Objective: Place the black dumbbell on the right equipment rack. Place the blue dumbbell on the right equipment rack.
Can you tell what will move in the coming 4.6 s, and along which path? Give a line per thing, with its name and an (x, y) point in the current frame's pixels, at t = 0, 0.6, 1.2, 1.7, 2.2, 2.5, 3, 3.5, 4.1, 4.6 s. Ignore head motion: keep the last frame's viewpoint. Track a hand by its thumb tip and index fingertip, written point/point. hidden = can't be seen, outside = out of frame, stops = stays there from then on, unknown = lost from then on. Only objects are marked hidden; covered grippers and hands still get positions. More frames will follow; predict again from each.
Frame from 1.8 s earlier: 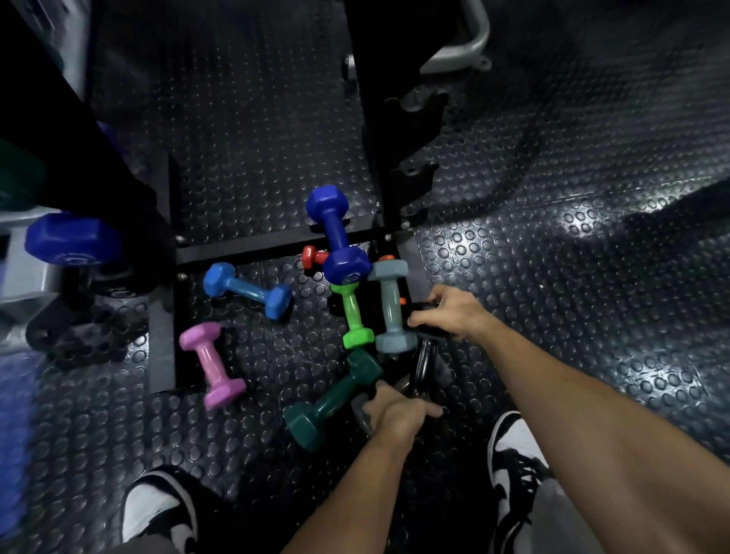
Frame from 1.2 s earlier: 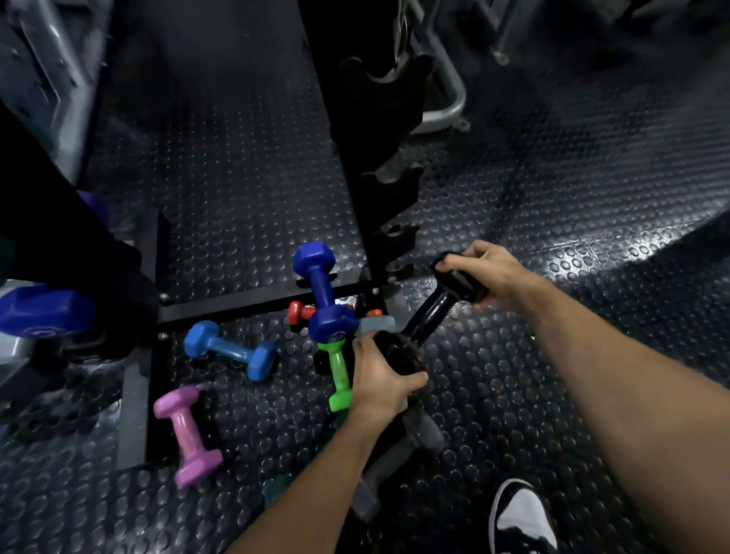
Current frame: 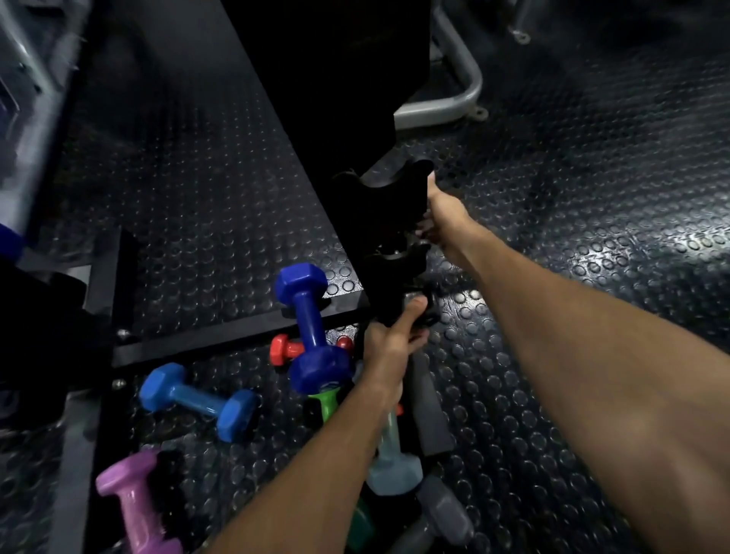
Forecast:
black dumbbell: (413, 286) (413, 301) (417, 310) stops
dark blue dumbbell: (310, 326) (310, 326) (310, 326) (314, 323) (310, 332) (322, 343) (429, 315) (463, 239) (433, 213) (402, 254)
left hand: (424, 305)/(417, 304) (417, 312)/(386, 316) (285, 268)/(259, 257) (325, 288)/(302, 274) (312, 292)/(288, 288) (297, 300)/(265, 303) (382, 334)/(359, 319) (496, 329)/(454, 307) (467, 253)/(460, 267) (424, 259)/(426, 272)
right hand: (419, 174)/(411, 206) (467, 223)/(435, 242) (299, 380)/(329, 377) (307, 342)/(316, 373) (309, 356)/(320, 369) (342, 364)/(362, 366) (496, 271)/(508, 290) (494, 111)/(485, 154) (446, 119)/(433, 131) (412, 120)/(394, 145)

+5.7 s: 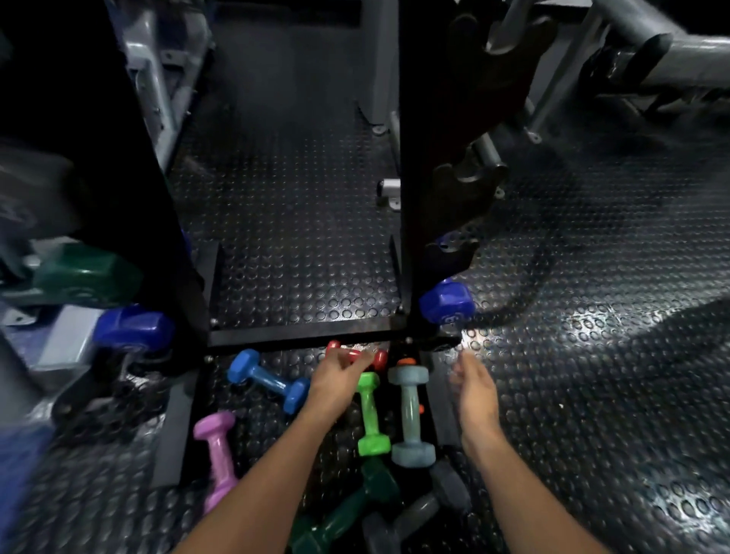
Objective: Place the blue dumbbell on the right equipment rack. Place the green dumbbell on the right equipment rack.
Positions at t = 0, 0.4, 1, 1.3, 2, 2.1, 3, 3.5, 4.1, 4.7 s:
dark green dumbbell: (344, 515) (344, 515) (342, 517) (343, 516) (350, 432) (360, 408) (517, 303) (497, 233) (471, 215) (455, 240)
left hand: (372, 350)/(356, 358) (360, 456)/(336, 459) (329, 522)/(316, 539) (321, 526)/(309, 540) (326, 425)/(308, 423) (338, 401)/(316, 397) (478, 366)/(463, 313) (515, 287)/(477, 285) (499, 234)/(483, 243) (473, 244)/(455, 261)
right hand: (464, 353)/(452, 356) (434, 458)/(446, 453) (357, 494)/(384, 482) (360, 489)/(380, 478) (377, 427)/(400, 417) (387, 401)/(409, 393) (585, 273)/(570, 270) (540, 154)/(525, 172) (484, 143)/(476, 153) (457, 175)/(459, 174)

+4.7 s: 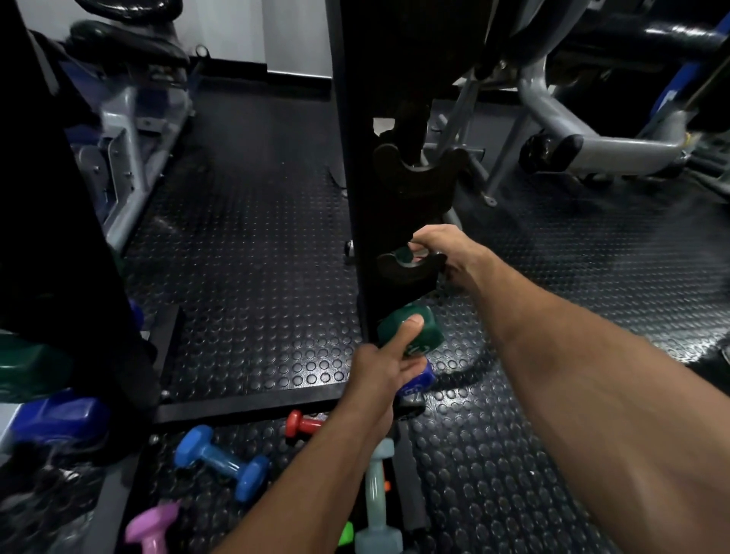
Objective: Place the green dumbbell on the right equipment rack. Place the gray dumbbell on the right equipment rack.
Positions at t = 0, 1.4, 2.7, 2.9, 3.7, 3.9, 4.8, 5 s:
dark green dumbbell: (408, 314) (417, 331) stops
gray dumbbell: hidden outside outside (422, 523) (488, 277) (466, 226) (416, 252) (415, 255)
left hand: (421, 323)/(408, 335) outside outside (394, 533)/(371, 525) (515, 364)/(439, 336) (503, 285)/(438, 286) (446, 232)/(406, 257) (443, 233)/(404, 263)
right hand: (408, 252)/(407, 254) outside outside/(449, 543) (443, 502)/(464, 486) (530, 201)/(523, 213) (494, 130)/(486, 166) (403, 166)/(398, 171) (405, 170)/(396, 178)

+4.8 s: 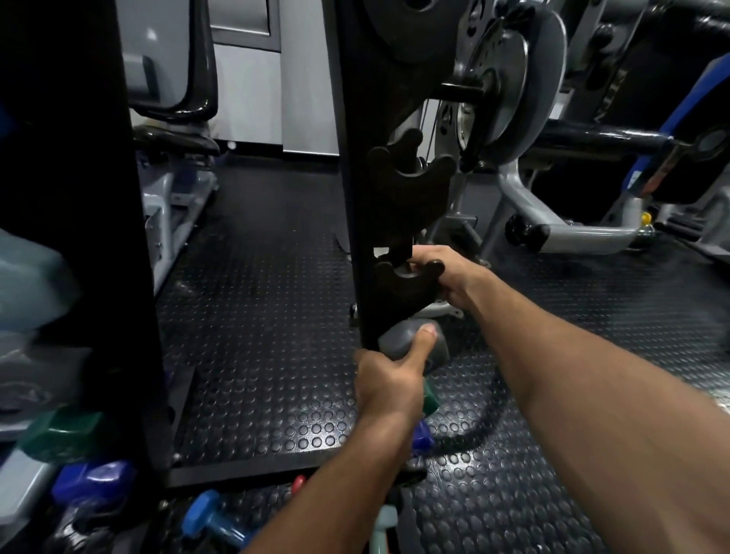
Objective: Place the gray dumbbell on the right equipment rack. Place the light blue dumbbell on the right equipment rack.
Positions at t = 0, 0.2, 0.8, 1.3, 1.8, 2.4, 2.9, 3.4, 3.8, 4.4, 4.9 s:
gray dumbbell: (411, 331) (409, 334) (415, 347) stops
pale gray-blue dumbbell: (381, 535) (381, 535) (381, 535) (381, 535) outside outside outside (452, 488) (468, 395) (449, 245) (416, 245)
left hand: (431, 322)/(402, 337) (428, 325)/(400, 342) (413, 405)/(379, 403) (375, 540)/(344, 507) (391, 543)/(378, 510) (384, 530)/(382, 512) (392, 526)/(377, 499) (412, 523)/(399, 453) (436, 483)/(404, 394) (506, 281)/(433, 305) (455, 236)/(422, 275)
right hand: (398, 261)/(395, 266) (400, 263)/(393, 271) (460, 356)/(453, 353) (423, 548)/(423, 553) outside outside outside (502, 467)/(503, 489) (552, 361)/(526, 359) (476, 169)/(462, 184) (421, 173)/(408, 182)

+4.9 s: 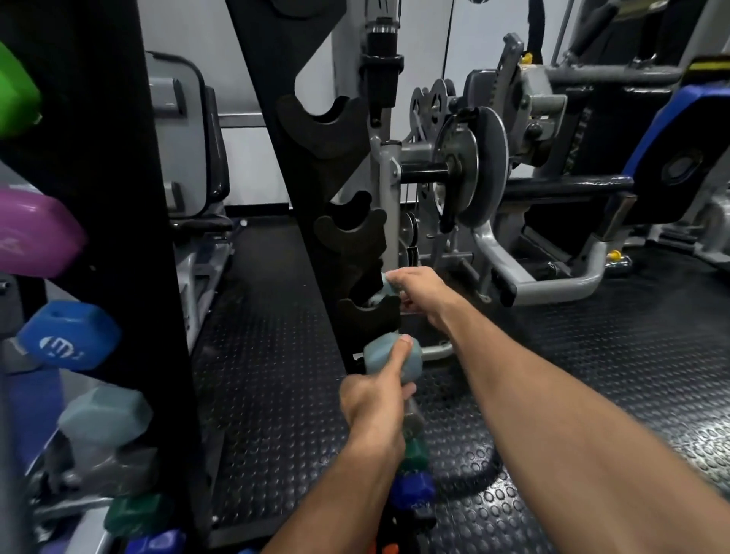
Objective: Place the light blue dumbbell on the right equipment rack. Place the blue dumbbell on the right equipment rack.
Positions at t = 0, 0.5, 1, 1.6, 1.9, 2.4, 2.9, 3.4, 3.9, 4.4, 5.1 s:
pale gray-blue dumbbell: (390, 337) (384, 357) (384, 361) (391, 365) stops
medium blue dumbbell: outside outside outside outside outside outside outside outside outside (351, 540) (418, 309)
left hand: (410, 342)/(393, 366) (401, 341)/(372, 370) (401, 379)/(367, 386) (322, 514)/(302, 518) outside outside outside outside outside (319, 532)/(301, 529) (431, 392)/(367, 360)
right hand: (389, 280)/(380, 286) (385, 306)/(376, 306) (402, 301)/(398, 298) (423, 502)/(423, 496) outside outside outside outside outside (384, 533)/(401, 491) (471, 245)/(461, 253)

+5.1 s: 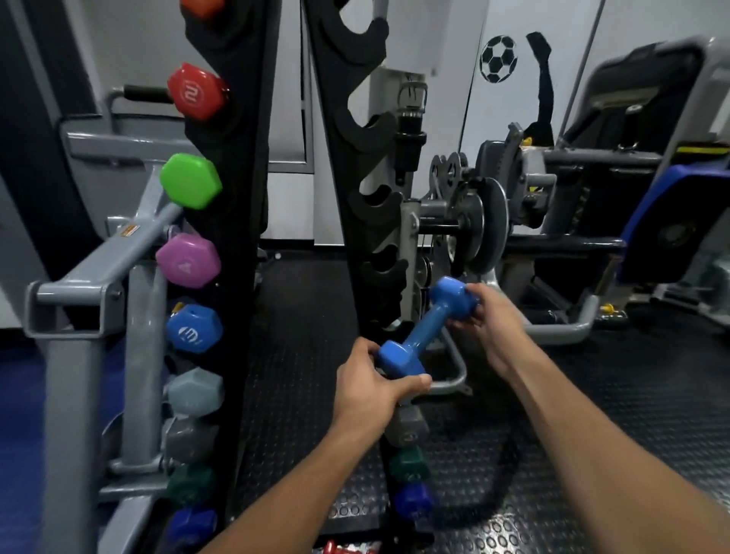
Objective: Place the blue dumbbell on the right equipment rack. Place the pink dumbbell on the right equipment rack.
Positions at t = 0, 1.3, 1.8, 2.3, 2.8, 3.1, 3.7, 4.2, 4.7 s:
medium blue dumbbell: (427, 328) (394, 317) (395, 321) (395, 321) hidden hidden hidden hidden hidden
left hand: (432, 383)/(390, 360) (407, 315)/(377, 327) (389, 344)/(362, 336) (318, 528)/(296, 516) outside outside outside outside outside
right hand: (466, 288)/(458, 293) (396, 284)/(389, 287) (429, 293)/(427, 285) (401, 530)/(407, 518) outside outside outside outside outside

